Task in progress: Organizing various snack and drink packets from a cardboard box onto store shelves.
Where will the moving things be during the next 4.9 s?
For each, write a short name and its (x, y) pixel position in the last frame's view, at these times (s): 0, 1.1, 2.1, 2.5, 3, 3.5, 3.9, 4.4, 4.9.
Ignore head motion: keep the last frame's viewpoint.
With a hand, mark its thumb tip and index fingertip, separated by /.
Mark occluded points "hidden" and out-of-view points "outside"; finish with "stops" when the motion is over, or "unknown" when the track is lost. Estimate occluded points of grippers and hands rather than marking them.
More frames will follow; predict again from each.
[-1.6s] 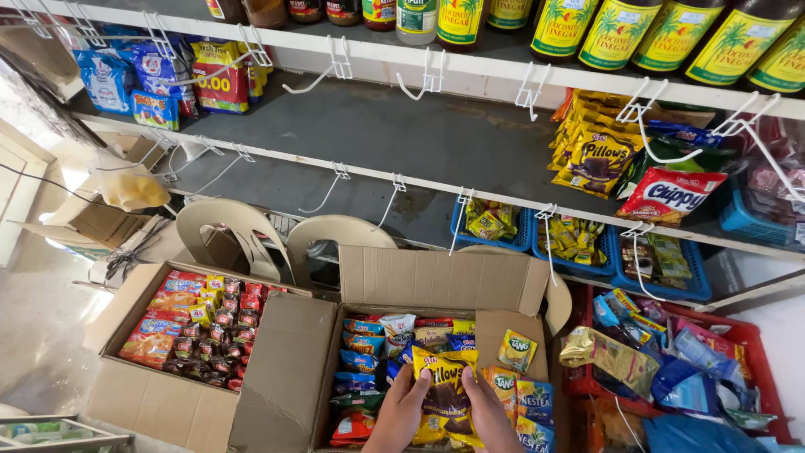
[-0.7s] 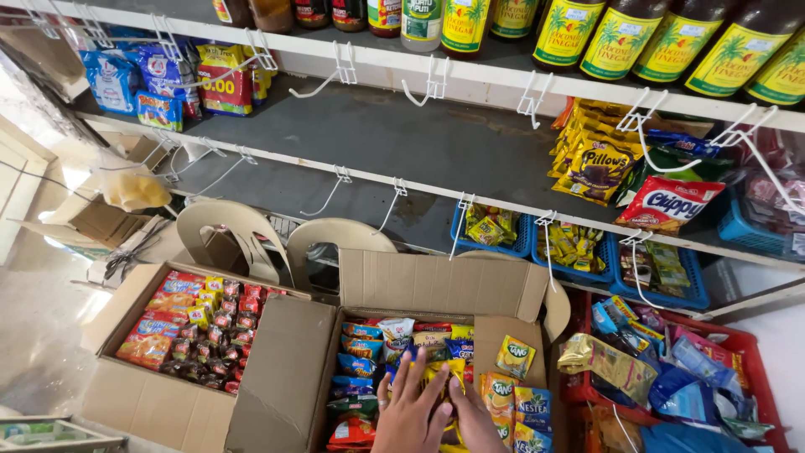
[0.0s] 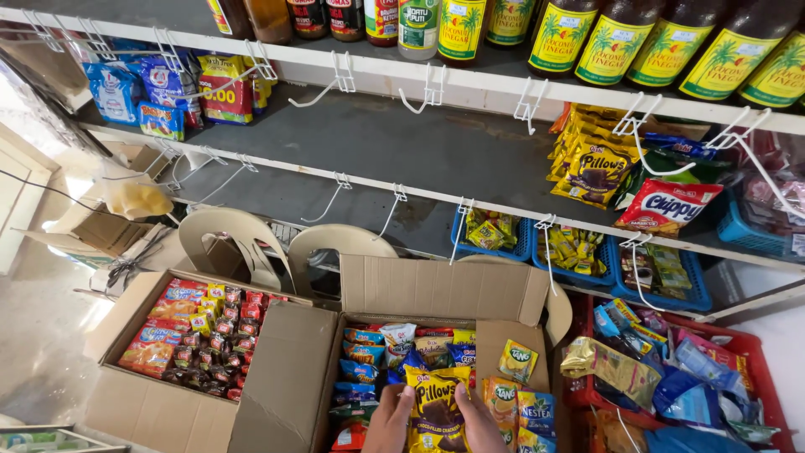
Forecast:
yellow Pillows snack packs: (436, 408) (440, 422) (578, 265) (580, 228) (584, 201) (586, 194) (587, 189) (586, 192) (598, 196)
left hand: (407, 386)/(405, 389) (413, 393)/(419, 404) (559, 275)/(555, 243) (572, 241)/(576, 207) (574, 206)/(575, 175) (576, 206)/(581, 172) (574, 198)/(583, 169) (575, 211)/(560, 170) (474, 403)/(473, 378)
right hand: (462, 383)/(449, 384) (459, 391)/(446, 394) (582, 289)/(618, 267) (596, 250)/(633, 224) (599, 219)/(640, 192) (598, 218)/(634, 203) (595, 212)/(628, 200) (600, 223)/(636, 205) (533, 349)/(540, 333)

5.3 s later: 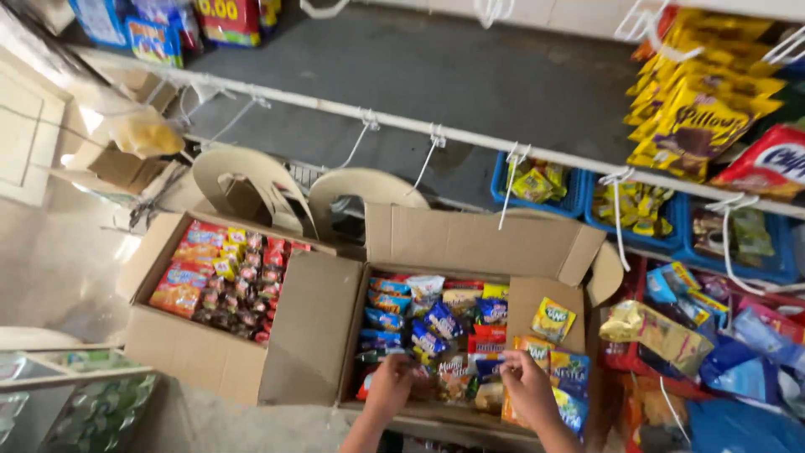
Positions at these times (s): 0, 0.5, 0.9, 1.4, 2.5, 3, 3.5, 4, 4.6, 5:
blue Nestea lemon sachet: (569, 374) (569, 374) (569, 374) (569, 374) (573, 380) (571, 374) (572, 376) (578, 377) (615, 354) (651, 341)
left hand: (410, 374)/(406, 360) (437, 397)/(435, 388) (492, 388)/(486, 379) (524, 393)/(513, 374) (565, 385)/(552, 376) (565, 387)/(551, 375) (571, 393)/(553, 374) (567, 375)/(566, 371) (598, 360)/(601, 353) (634, 347)/(638, 342)
right hand: (502, 369)/(505, 355) (486, 411)/(489, 399) (568, 395)/(594, 386) (565, 411)/(579, 400) (565, 415)/(594, 409) (575, 408)/(581, 400) (572, 405)/(603, 394) (584, 397)/(595, 404) (633, 380)/(634, 369) (669, 370)/(686, 353)

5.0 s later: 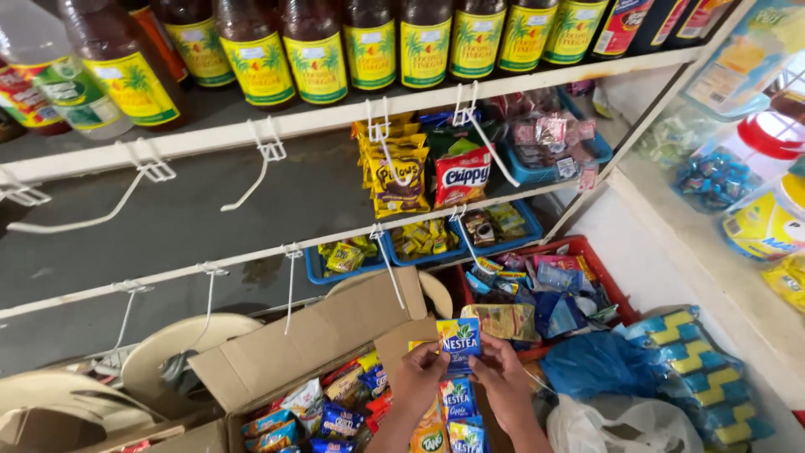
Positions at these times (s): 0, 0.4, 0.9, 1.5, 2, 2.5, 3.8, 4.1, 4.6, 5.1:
blue Nestea lemon sachet: (459, 341) (484, 298) (511, 241) (514, 219) (514, 222) (514, 222) hidden hidden hidden hidden
yellow-green seasoning sachets: (507, 220) (507, 220) (507, 220) hidden hidden hidden hidden (516, 201) (513, 200) (514, 209)
left hand: (446, 356)/(449, 349) (473, 307)/(465, 296) (505, 251)/(497, 235) (524, 244)/(517, 224) (509, 278)/(510, 275) unknown
right hand: (473, 359)/(479, 336) (497, 318)/(505, 296) (517, 255)/(531, 232) (520, 228)/(529, 215) (519, 241)/(529, 234) (472, 339)/(475, 334) (504, 220)/(515, 208) (503, 216)/(511, 212) (525, 212)/(521, 206) (525, 199)/(528, 197)

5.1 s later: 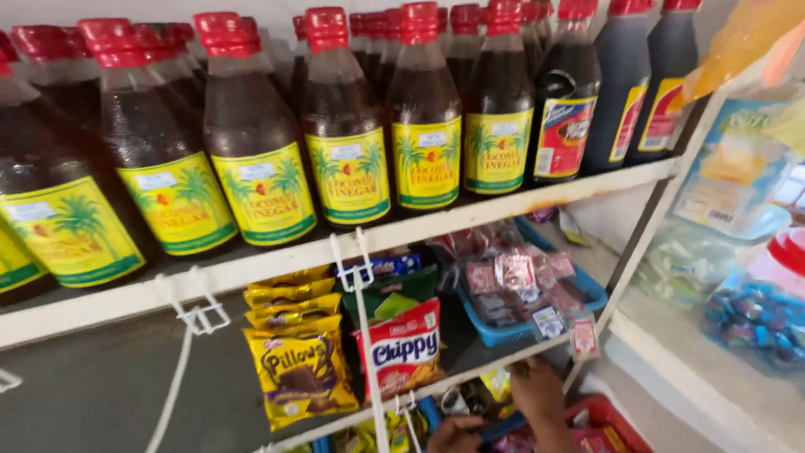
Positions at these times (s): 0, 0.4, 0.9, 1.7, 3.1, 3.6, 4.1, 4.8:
yellow-green seasoning sachets: (498, 384) (478, 415) outside outside outside stops
right hand: (512, 362)/(516, 356) (489, 434)/(487, 413) outside/(443, 451) (312, 431)/(320, 409) unknown

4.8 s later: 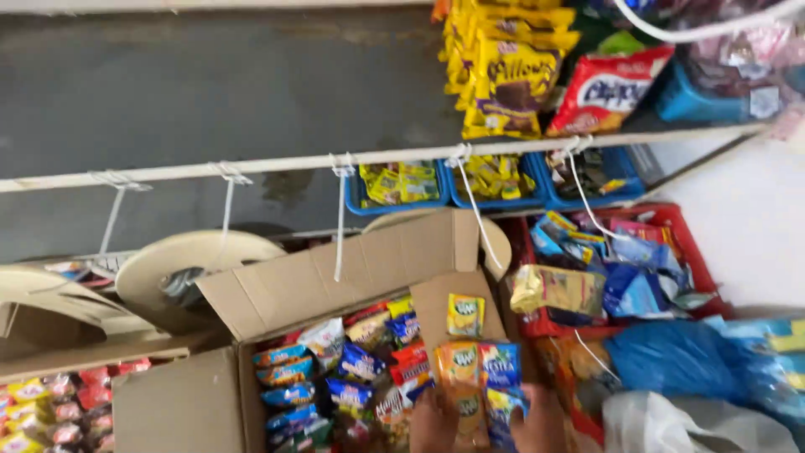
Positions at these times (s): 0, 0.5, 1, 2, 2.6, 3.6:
blue Nestea lemon sachet: (506, 413) (520, 386) (535, 357) (650, 183) (649, 167) hidden
right hand: (513, 409)/(521, 391) (512, 420)/(526, 401) (544, 358)/(544, 346) (657, 197)/(654, 185) (665, 157)/(668, 153) (634, 154)/(641, 138)

